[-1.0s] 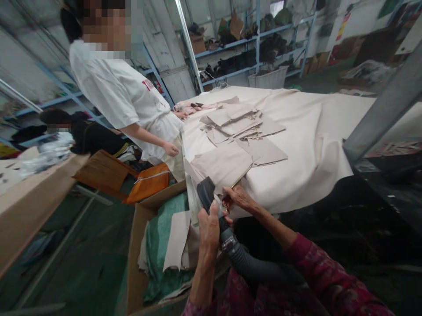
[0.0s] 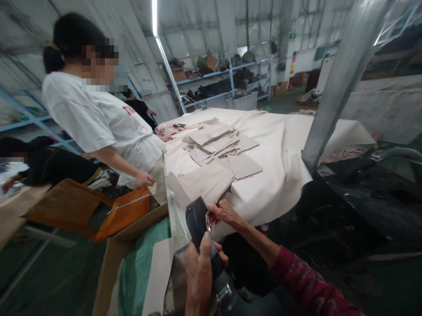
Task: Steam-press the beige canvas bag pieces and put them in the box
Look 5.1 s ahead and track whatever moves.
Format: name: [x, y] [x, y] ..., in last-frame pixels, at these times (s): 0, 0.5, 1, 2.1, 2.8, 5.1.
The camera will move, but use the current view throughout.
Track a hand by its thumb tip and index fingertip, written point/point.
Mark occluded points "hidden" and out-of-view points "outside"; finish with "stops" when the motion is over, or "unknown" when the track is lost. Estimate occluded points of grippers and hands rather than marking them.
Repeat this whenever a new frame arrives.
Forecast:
dark gray handheld nozzle with hose: [202, 235] [230, 199] [246, 180] [240, 190] [229, 186] [224, 225]
beige canvas bag piece with zipper: [201, 187] [216, 184] [221, 180] [216, 188] [217, 185] [211, 193]
left hand: [210, 230]/[218, 246] [237, 197]/[239, 209] [251, 176]/[252, 187] [245, 185]/[248, 200] [235, 182]/[237, 193] [229, 225]/[240, 233]
right hand: [207, 205]/[208, 217] [256, 178]/[252, 179] [254, 178]/[249, 181] [249, 181]/[249, 185] [251, 184]/[246, 187] [249, 188]/[241, 182]

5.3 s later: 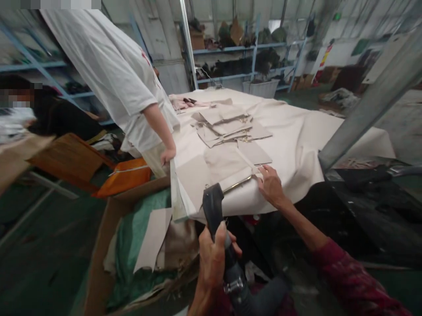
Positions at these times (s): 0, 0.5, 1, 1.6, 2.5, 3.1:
dark gray handheld nozzle with hose: [216, 219] [190, 224] [191, 192] [190, 175] [195, 177] [169, 202]
beige canvas bag piece with zipper: [218, 174] [214, 175] [210, 181] [211, 179] stops
left hand: [224, 220]/[233, 235] [197, 224]/[208, 238] [196, 190]/[203, 201] [195, 171]/[201, 182] [200, 173]/[206, 186] [177, 196]/[186, 208]
right hand: [256, 179]/[251, 171] [202, 175]/[203, 172] [210, 180]/[195, 170] unknown

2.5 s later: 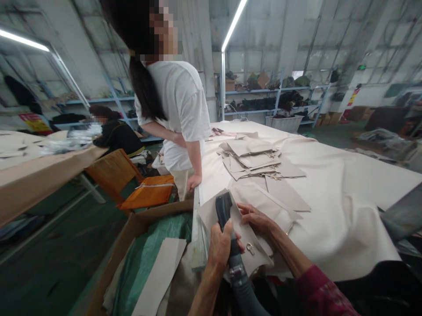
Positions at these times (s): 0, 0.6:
dark gray handheld nozzle with hose: [226, 219] [197, 250]
left hand: [232, 217]/[236, 233] [208, 244]/[213, 261]

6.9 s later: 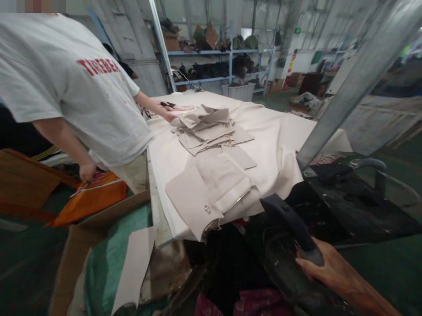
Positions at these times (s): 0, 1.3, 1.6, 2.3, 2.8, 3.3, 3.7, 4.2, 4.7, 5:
dark gray handheld nozzle with hose: [291, 224] [274, 211] [258, 202] [225, 227] [243, 196] [268, 225] [283, 231] [289, 238] [270, 219] [237, 209]
beige canvas bag piece with zipper: [208, 187] [208, 187] [205, 188] [207, 188] [206, 188] [207, 190] [207, 190] [213, 176] [215, 178] [215, 187]
left hand: [183, 273]/[192, 259] [206, 190]/[212, 185] [205, 191]/[213, 186] [192, 188]/[200, 179] [193, 187]/[200, 180] [176, 230]/[187, 214] [187, 225]/[199, 209] [193, 198]/[194, 204] [196, 172]/[197, 182] [200, 179]/[204, 183]
right hand: [300, 258]/[304, 259] [285, 239]/[286, 235] [264, 229]/[268, 229] [236, 258]/[238, 251] [246, 224]/[255, 232] [276, 256]/[283, 257] [291, 267]/[295, 267] [297, 277]/[301, 276] [278, 262]/[282, 259] [248, 249]/[251, 246]

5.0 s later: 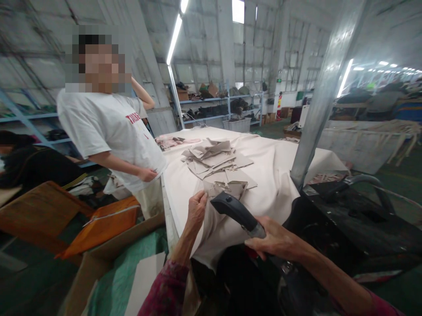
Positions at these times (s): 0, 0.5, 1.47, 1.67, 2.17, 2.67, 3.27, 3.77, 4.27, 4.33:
dark gray handheld nozzle with hose: [238, 212] [236, 184] [256, 195] [263, 203] [242, 194] [240, 176] [234, 179] [251, 191] [253, 195] [250, 197]
beige canvas bag piece with zipper: [221, 202] [219, 201] [206, 211] [205, 211] [204, 213] [206, 211] [204, 214] [208, 216] [228, 204] [230, 209]
left hand: [209, 194]/[212, 198] [210, 199]/[213, 195] [188, 212]/[191, 208] [186, 211]/[188, 207] [196, 213]/[197, 208] [197, 216]/[195, 209] [192, 213]/[187, 208] [214, 188]/[211, 186] [217, 185]/[215, 181] [220, 189]/[218, 183]
right hand: [248, 243]/[251, 242] [239, 205]/[246, 212] [257, 219]/[263, 222] [266, 226]/[272, 231] [248, 214]/[253, 218] [239, 191]/[244, 196] [235, 191]/[240, 195] [256, 209]/[261, 213] [261, 222]/[265, 224] [259, 224]/[262, 226]

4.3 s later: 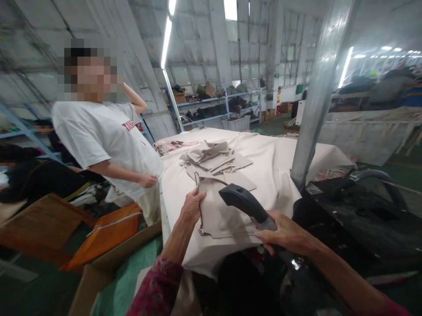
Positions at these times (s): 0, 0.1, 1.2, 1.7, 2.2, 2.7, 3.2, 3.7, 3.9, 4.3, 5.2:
dark gray handheld nozzle with hose: [247, 204] [244, 206] [223, 213] [226, 195] [216, 218] [238, 224] [220, 235] [223, 215] [219, 218] [211, 205] [260, 199]
beige canvas bag piece with zipper: [224, 212] [226, 217] [236, 247] [232, 238] [227, 250] [217, 241] [217, 258] [218, 253] [219, 254] [220, 256] [221, 219]
left hand: [210, 193]/[209, 189] [213, 198]/[212, 191] [217, 223]/[215, 219] [210, 224]/[210, 215] [209, 225]/[208, 214] [197, 230]/[198, 217] [202, 236]/[207, 230] [202, 242]/[207, 223] [204, 245]/[212, 229] [205, 249]/[214, 236] [215, 240]/[215, 247]
right hand: [256, 235]/[261, 237] [254, 238]/[257, 239] [233, 243]/[240, 250] [231, 223]/[240, 231] [226, 247]/[235, 254] [251, 261]/[261, 266] [235, 278]/[238, 272] [234, 253]/[243, 255] [234, 257]/[242, 260] [223, 239]/[233, 245] [269, 227]/[285, 242]

